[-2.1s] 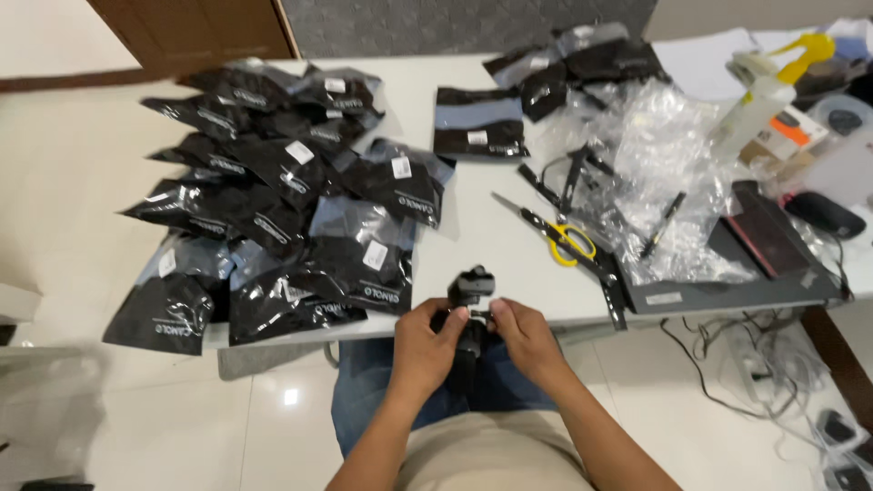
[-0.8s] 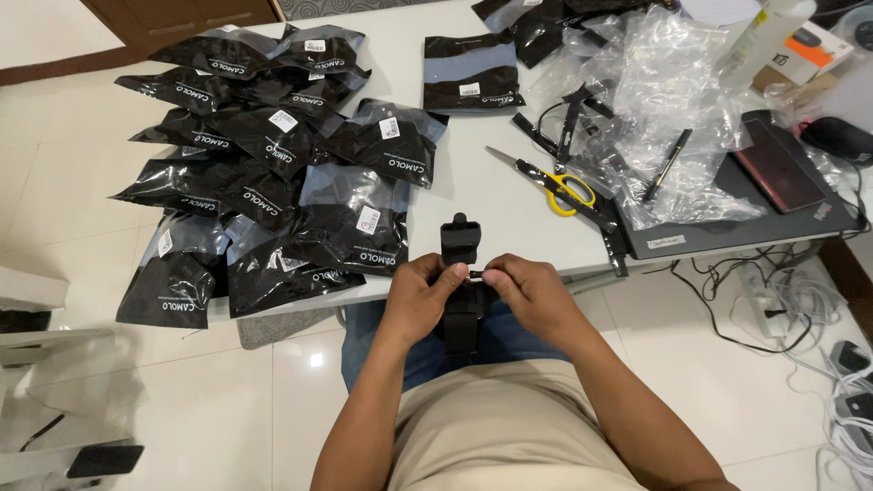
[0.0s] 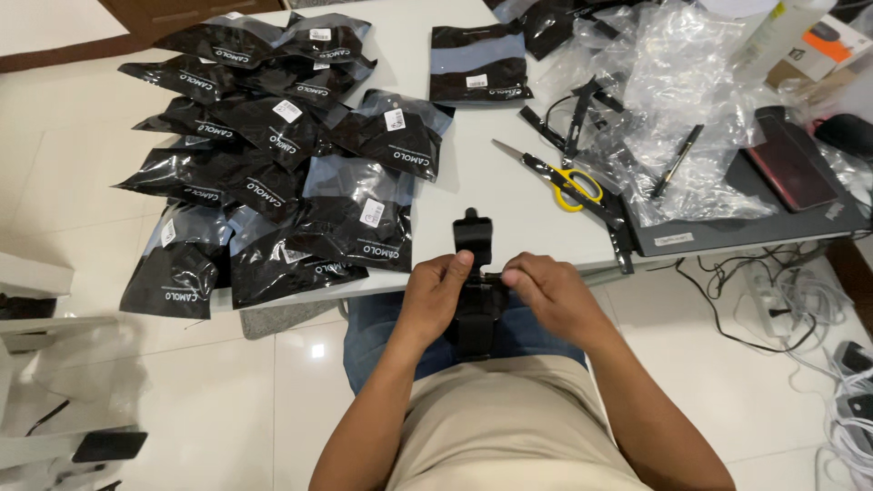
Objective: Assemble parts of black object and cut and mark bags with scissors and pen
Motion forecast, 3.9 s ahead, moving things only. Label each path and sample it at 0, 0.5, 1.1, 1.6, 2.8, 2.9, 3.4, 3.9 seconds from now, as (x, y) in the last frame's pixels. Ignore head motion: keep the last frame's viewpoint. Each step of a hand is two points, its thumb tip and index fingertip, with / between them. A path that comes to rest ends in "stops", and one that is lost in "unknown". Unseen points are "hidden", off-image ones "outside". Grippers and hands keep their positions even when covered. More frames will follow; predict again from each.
black head strap with phone clamp: (473, 277) (475, 278) (480, 278) (481, 277) (488, 271) (489, 271) (478, 271) (500, 278)
left hand: (463, 249)/(466, 288) (464, 250)/(464, 288) (470, 252)/(472, 292) (491, 284)/(488, 280) (488, 276)/(485, 268) (480, 262)/(478, 253) (461, 246)/(478, 253) (506, 289)/(507, 270)
right hand: (505, 272)/(501, 280) (512, 268)/(502, 266) (520, 267)/(521, 296) (517, 263)/(515, 291) (480, 242)/(490, 245) (480, 242)/(490, 245) (504, 280)/(498, 261) (504, 249)/(496, 244)

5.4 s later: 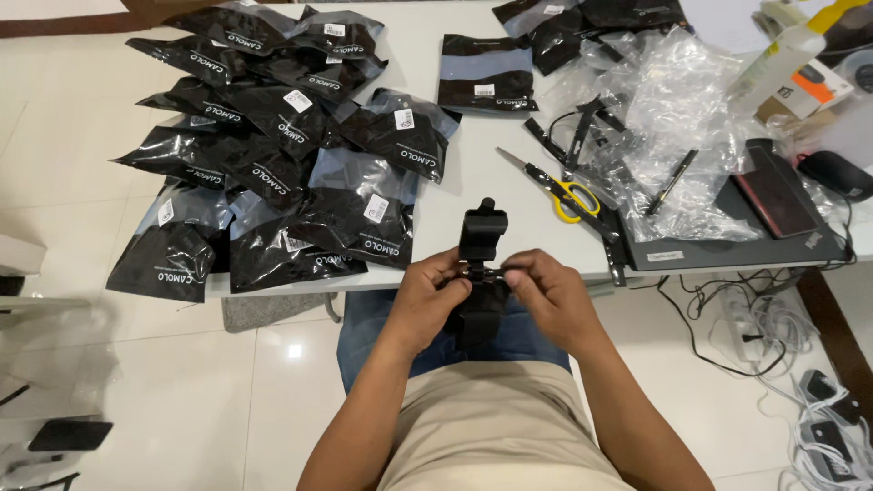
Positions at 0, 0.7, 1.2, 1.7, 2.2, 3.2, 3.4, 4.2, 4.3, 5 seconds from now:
black head strap with phone clamp: (480, 274) (474, 273) (474, 277) (473, 275) (477, 275) (479, 278) (471, 274) (487, 297) (482, 284) (486, 290)
left hand: (470, 280)/(480, 244) (468, 265)/(477, 252) (466, 264)/(474, 250) (465, 263)/(472, 247) (470, 264)/(476, 248) (471, 266)/(476, 252) (466, 268)/(476, 256) (477, 299)/(493, 258) (473, 292)/(485, 252) (480, 294)/(488, 255)
right hand: (512, 273)/(504, 265) (509, 275)/(503, 271) (500, 288)/(505, 264) (508, 270)/(501, 283) (504, 280)/(503, 273) (514, 274)/(507, 285) (509, 284)/(507, 288) (517, 275)/(499, 292) (513, 273)/(497, 287) (509, 286)/(495, 294)

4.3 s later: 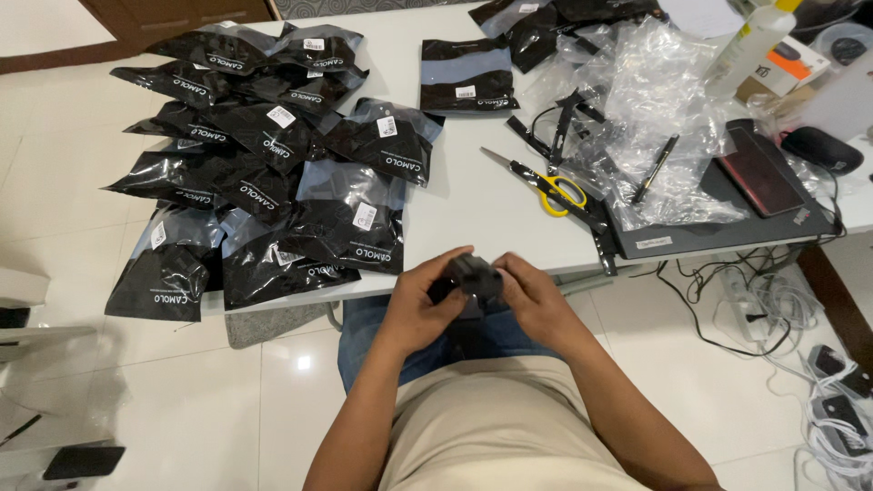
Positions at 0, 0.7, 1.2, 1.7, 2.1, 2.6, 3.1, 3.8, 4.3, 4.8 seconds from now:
left hand: (461, 289)/(470, 249) (468, 291)/(473, 252) (462, 292)/(467, 261) (460, 282)/(462, 252) (461, 289)/(466, 254) (456, 278)/(456, 271) stops
right hand: (501, 268)/(487, 283) (497, 281)/(485, 290) (486, 294)/(487, 293) (482, 293)/(482, 279) (490, 285)/(486, 296) (484, 289)/(486, 275) (491, 266)/(486, 284) (493, 277)/(483, 281) (487, 282)/(489, 278) (502, 270)/(490, 286)

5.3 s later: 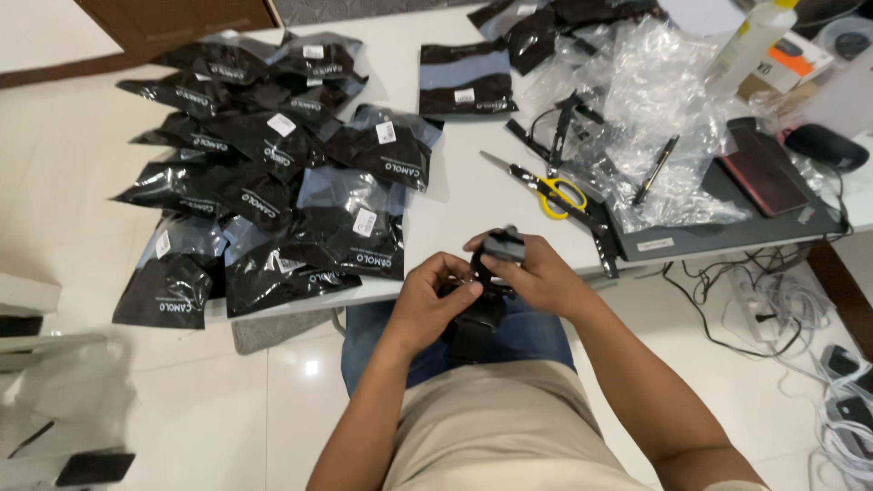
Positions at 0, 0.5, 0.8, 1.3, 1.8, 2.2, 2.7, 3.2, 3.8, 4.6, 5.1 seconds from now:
black head strap with phone clamp: (487, 289) (477, 265) (471, 285) (474, 293) (465, 297) (469, 289) (493, 259) (535, 216) (513, 211) (540, 286) (518, 323)
black and blue CAMOLO zip bag: (465, 79) (465, 79) (465, 79) (465, 79) (465, 79) (465, 79) (465, 79) (465, 79) (466, 82) (521, 189) (460, 229)
left hand: (479, 287)/(471, 275) (477, 299)/(480, 287) (475, 280)/(472, 279) (481, 292)/(448, 249) (462, 285)/(460, 257) (469, 272)/(466, 254) (497, 275)/(489, 249) (507, 232)/(485, 215) (467, 122)/(471, 110) (515, 204)/(499, 220) (497, 298)/(505, 279)
right hand: (487, 252)/(470, 247) (467, 226)/(454, 218) (459, 250)/(447, 225) (456, 262)/(449, 241) (484, 288)/(471, 247) (488, 275)/(478, 242) (495, 271)/(506, 219) (552, 189)/(557, 172) (529, 188)/(526, 172) (546, 279)/(553, 237) (522, 325)/(510, 280)

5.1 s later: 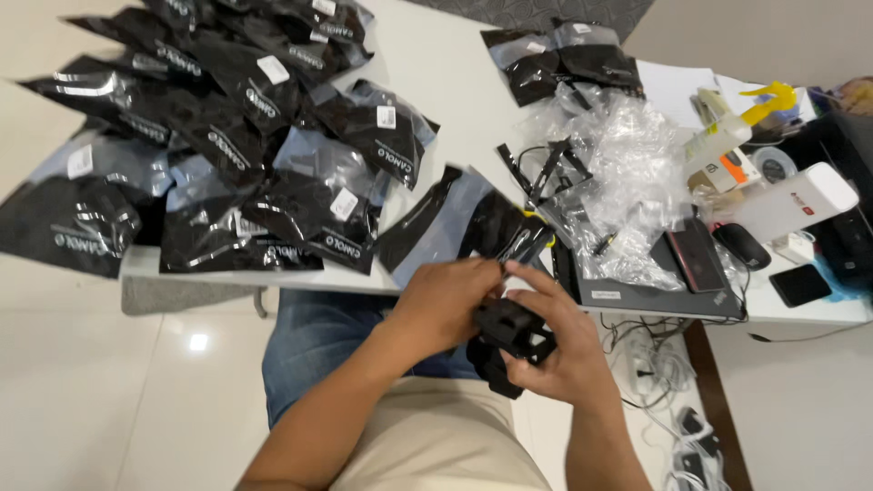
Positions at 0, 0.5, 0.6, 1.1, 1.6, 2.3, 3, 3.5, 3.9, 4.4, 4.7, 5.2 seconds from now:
black head strap with phone clamp: (507, 341) (506, 328) (509, 325) (520, 339) (540, 312) (516, 295) (512, 302) (529, 284) (525, 265) hidden hidden hidden
black and blue CAMOLO zip bag: (461, 232) (456, 247) (457, 247) (482, 233) (494, 235) (471, 223) (476, 222) (485, 224) (482, 228) (481, 233) (490, 237) (466, 230)
left hand: (477, 311)/(491, 293) (499, 277)/(500, 289) (503, 273)/(497, 292) (502, 274)/(503, 268) (505, 268)/(505, 264) (523, 268)/(512, 268) (483, 294)/(519, 258) (500, 285)/(530, 247) (509, 279)/(538, 242) (529, 290)/(541, 281) (469, 282)/(510, 248) (418, 303)/(448, 263)
right hand: (508, 344)/(511, 296) (502, 337)/(506, 293) (499, 343)/(506, 294) (518, 333)/(533, 293) (554, 309)/(565, 267) (520, 294)/(547, 276) (507, 296)/(517, 261) (511, 306)/(513, 286) (508, 312)/(536, 250) (518, 281)/(540, 255) (511, 293)/(557, 250) (476, 321)/(488, 263)

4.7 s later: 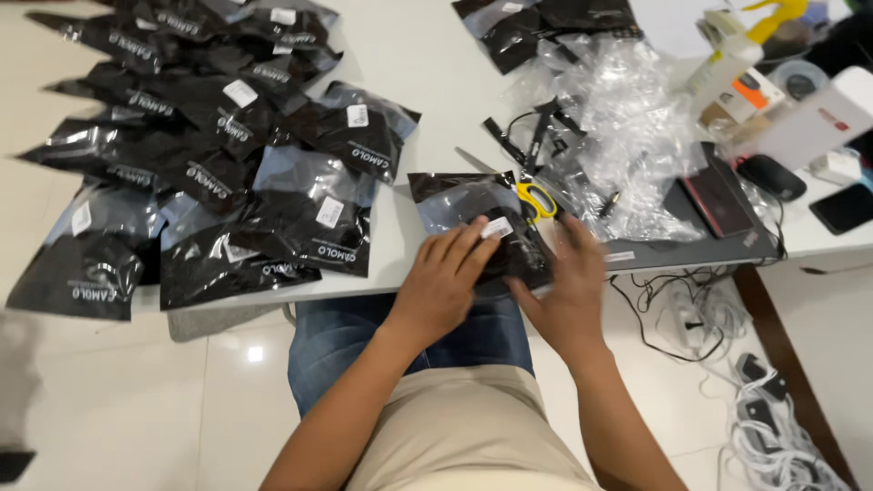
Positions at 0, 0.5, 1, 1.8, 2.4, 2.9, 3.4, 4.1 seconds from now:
black and blue CAMOLO zip bag: (476, 225) (458, 220) (472, 214) (512, 387) (444, 367) (435, 311) (442, 318) (444, 297)
left hand: (466, 273)/(498, 234) (424, 299)/(447, 255) (463, 233)/(468, 224) (528, 386)/(486, 373) (435, 363)/(398, 367) (430, 309)/(423, 316) (444, 309)/(444, 301) (422, 283)/(417, 282)
right hand: (512, 277)/(549, 227) (485, 308)/(487, 249) (515, 251)/(516, 218) (526, 372)/(544, 371) (464, 367)/(471, 361) (447, 303)/(455, 311) (455, 303)/(461, 306) (453, 279)/(462, 284)

